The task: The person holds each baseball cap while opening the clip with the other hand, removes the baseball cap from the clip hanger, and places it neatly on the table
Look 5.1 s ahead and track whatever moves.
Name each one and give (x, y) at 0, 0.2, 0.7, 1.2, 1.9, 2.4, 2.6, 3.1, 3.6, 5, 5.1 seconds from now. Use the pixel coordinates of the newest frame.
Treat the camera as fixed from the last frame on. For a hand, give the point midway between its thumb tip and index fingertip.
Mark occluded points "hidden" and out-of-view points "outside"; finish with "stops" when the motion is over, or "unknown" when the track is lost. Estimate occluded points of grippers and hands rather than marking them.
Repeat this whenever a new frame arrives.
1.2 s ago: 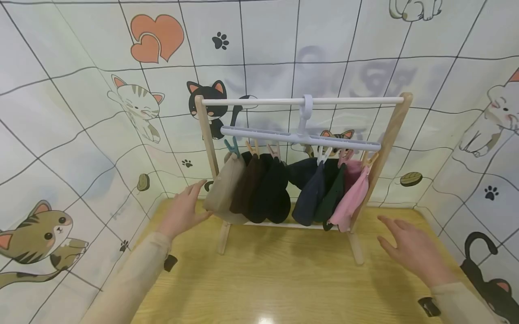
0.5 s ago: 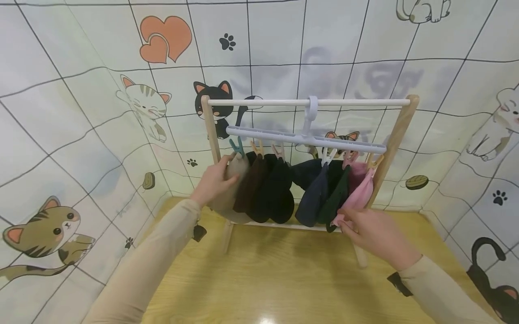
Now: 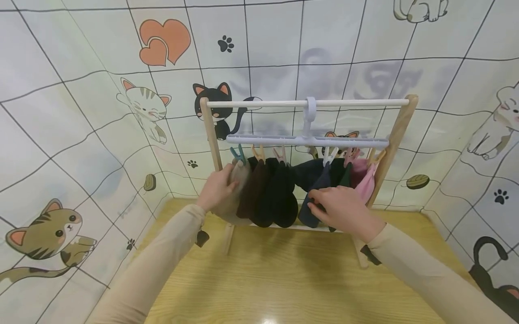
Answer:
beige baseball cap: (234, 193) (233, 194) (234, 197) (229, 206) (237, 217) (233, 222) (232, 224) (234, 224) (236, 230) (238, 276) (239, 277)
left hand: (240, 178) (240, 179) (241, 180) (241, 182) (244, 194) (240, 203) (239, 207) (238, 210) (237, 219) (220, 257) (220, 258)
right hand: (314, 204) (298, 202) (262, 193) (243, 167) (240, 165) (241, 171) (243, 174) (248, 176) (248, 177) (238, 167) (238, 166)

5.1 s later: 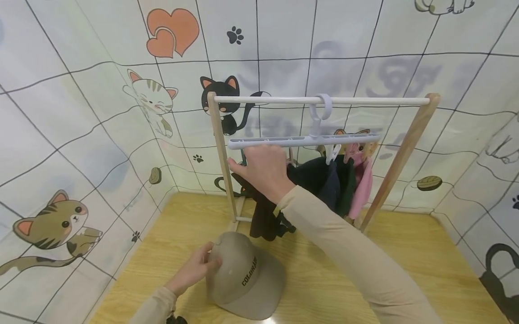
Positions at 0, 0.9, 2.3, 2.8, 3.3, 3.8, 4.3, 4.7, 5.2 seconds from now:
brown baseball cap: (261, 219) (261, 219) (261, 219) (258, 196) (260, 200) (267, 202) (271, 211) (276, 218) (281, 220)
left hand: (225, 255) (215, 252) (250, 190) (269, 182) (272, 182) (274, 182) (278, 186) (283, 190) (280, 197)
right hand: (245, 164) (274, 131) (277, 137) (276, 140) (278, 144) (280, 152) (278, 166) stops

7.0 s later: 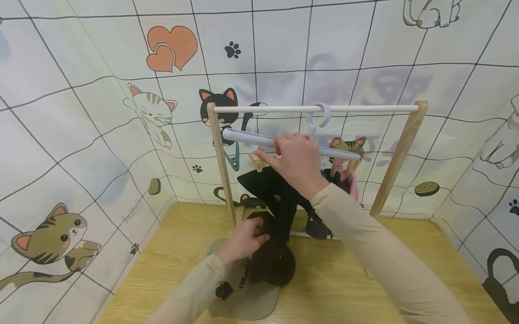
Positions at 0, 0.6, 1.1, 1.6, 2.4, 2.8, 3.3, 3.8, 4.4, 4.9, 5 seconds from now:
brown baseball cap: (270, 254) (266, 259) (269, 267) (266, 272) (253, 280) stops
left hand: (267, 236) (256, 230) (254, 236) (252, 240) (231, 255) (226, 252) (226, 246) (236, 240) (272, 208) (287, 184) (288, 181)
right hand: (271, 155) (338, 149) (356, 161) (373, 165) (384, 163) stops

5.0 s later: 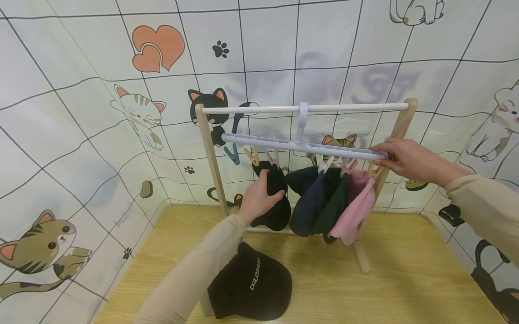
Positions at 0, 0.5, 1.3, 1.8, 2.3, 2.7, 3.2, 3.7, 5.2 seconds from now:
black baseball cap: (275, 200) (275, 202) (271, 203) (268, 201) (267, 203) (267, 207) (269, 212) (271, 217) (264, 236)
left hand: (280, 181) (278, 182) (277, 183) (276, 180) (277, 182) (278, 184) (283, 188) (283, 189) (272, 209)
right hand: (377, 158) (376, 160) (368, 166) (349, 169) (306, 170) (280, 164) (275, 166) (273, 161) (278, 161)

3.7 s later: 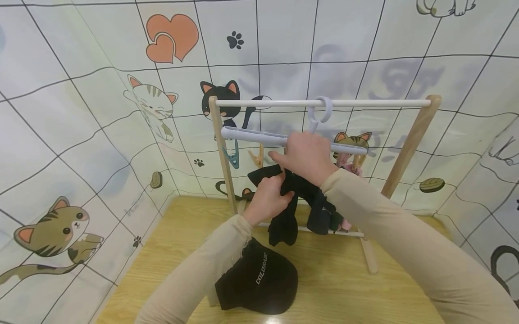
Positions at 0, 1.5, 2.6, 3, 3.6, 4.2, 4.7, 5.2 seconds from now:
black baseball cap: (282, 214) (275, 232) (274, 272) (273, 273) stops
left hand: (295, 186) (283, 206) (255, 251) (247, 253) (242, 255) (236, 251) (236, 249) (239, 244)
right hand: (286, 157) (291, 157) (288, 160) (282, 162) (290, 161) (341, 151) (344, 162) (359, 163)

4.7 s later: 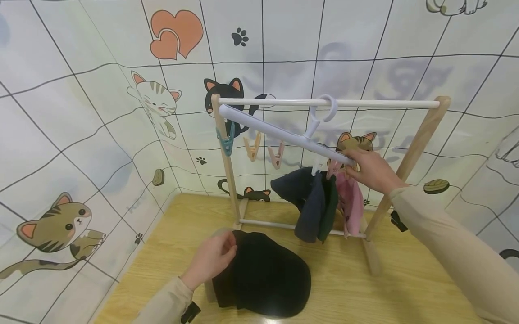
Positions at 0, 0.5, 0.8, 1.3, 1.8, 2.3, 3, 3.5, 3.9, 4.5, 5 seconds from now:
navy baseball cap: (310, 204) (310, 204) (310, 204) (310, 204) (310, 204) (309, 197) (314, 191) (313, 192) stops
left hand: (238, 248) (241, 243) (243, 241) (257, 232) (276, 215) (305, 195) (321, 183) (321, 184) (320, 184) (320, 183) (320, 178)
right hand: (348, 162) (363, 163) (376, 163) (381, 168) (381, 164) (376, 165) (373, 167) (369, 169) (367, 173) (349, 175) (335, 171)

